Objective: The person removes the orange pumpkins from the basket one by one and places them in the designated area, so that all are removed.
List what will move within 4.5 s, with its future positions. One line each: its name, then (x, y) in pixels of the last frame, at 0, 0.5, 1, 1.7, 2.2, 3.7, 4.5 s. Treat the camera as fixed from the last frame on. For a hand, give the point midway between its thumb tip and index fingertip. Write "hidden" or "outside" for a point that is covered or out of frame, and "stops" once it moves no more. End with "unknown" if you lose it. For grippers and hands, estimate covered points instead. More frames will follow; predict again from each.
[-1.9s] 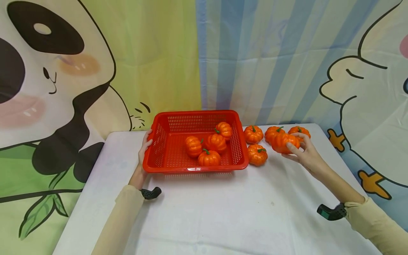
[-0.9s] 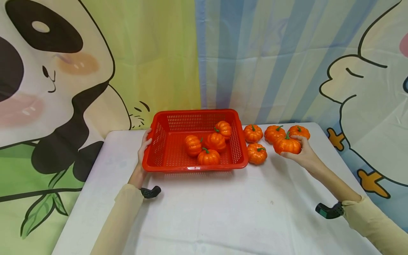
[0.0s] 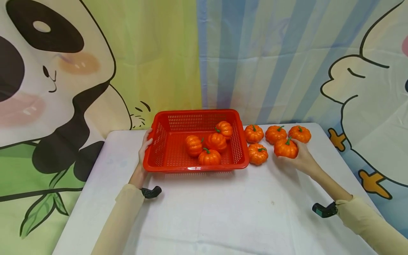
right hand: (285, 148) (282, 153) (287, 148) (266, 156) (247, 166) (209, 136) (205, 138)

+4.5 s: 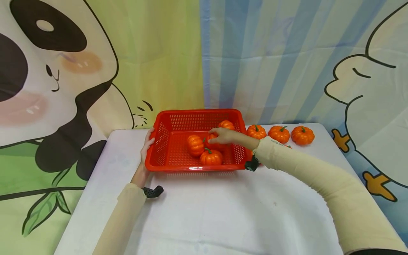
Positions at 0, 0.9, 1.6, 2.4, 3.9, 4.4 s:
small orange pumpkin: (215, 141) (221, 134) (238, 142) (253, 145) (273, 140) (302, 142)
right hand: (207, 138) (215, 130) (236, 137) (253, 136) (275, 139) (302, 140)

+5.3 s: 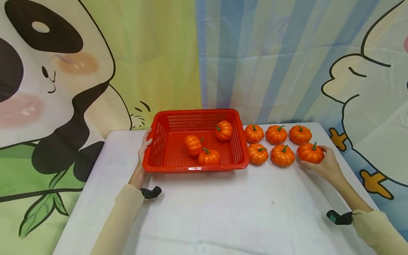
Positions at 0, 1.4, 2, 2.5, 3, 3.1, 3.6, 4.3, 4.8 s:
right hand: (311, 154) (292, 148) (274, 155) (255, 165) (233, 166) (228, 165) (210, 156) (204, 155) (204, 154)

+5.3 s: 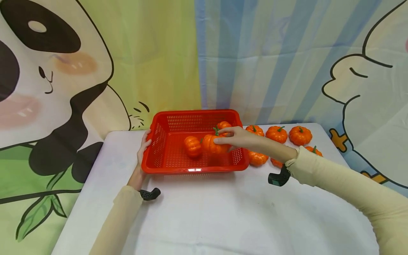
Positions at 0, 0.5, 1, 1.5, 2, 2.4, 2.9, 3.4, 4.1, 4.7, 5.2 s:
small orange pumpkin: (217, 144) (236, 152) (258, 153) (270, 157) (267, 170) (263, 174) (260, 179) stops
right hand: (215, 137) (238, 145) (260, 148) (270, 155) (267, 169) (262, 175) (259, 179) (259, 177) (257, 174) (248, 176) (215, 174)

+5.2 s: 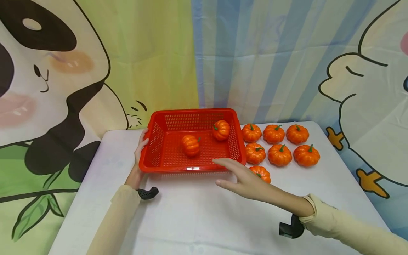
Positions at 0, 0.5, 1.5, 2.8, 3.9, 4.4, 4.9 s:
small orange pumpkin: (191, 145) (191, 145) (190, 145) (254, 159) (282, 157) stops
right hand: (212, 173) (190, 153) (182, 142) (251, 159) (284, 148) (295, 143) (286, 154)

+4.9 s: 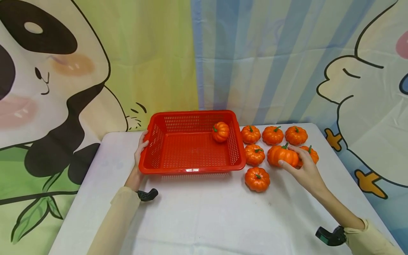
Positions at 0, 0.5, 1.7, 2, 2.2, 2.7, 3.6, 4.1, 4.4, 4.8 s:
small orange pumpkin: (283, 157) (288, 168) (285, 177) stops
right hand: (286, 155) (287, 167) (285, 172) (284, 165) (281, 166) (277, 167) (228, 150) (211, 129) (210, 131) (213, 133)

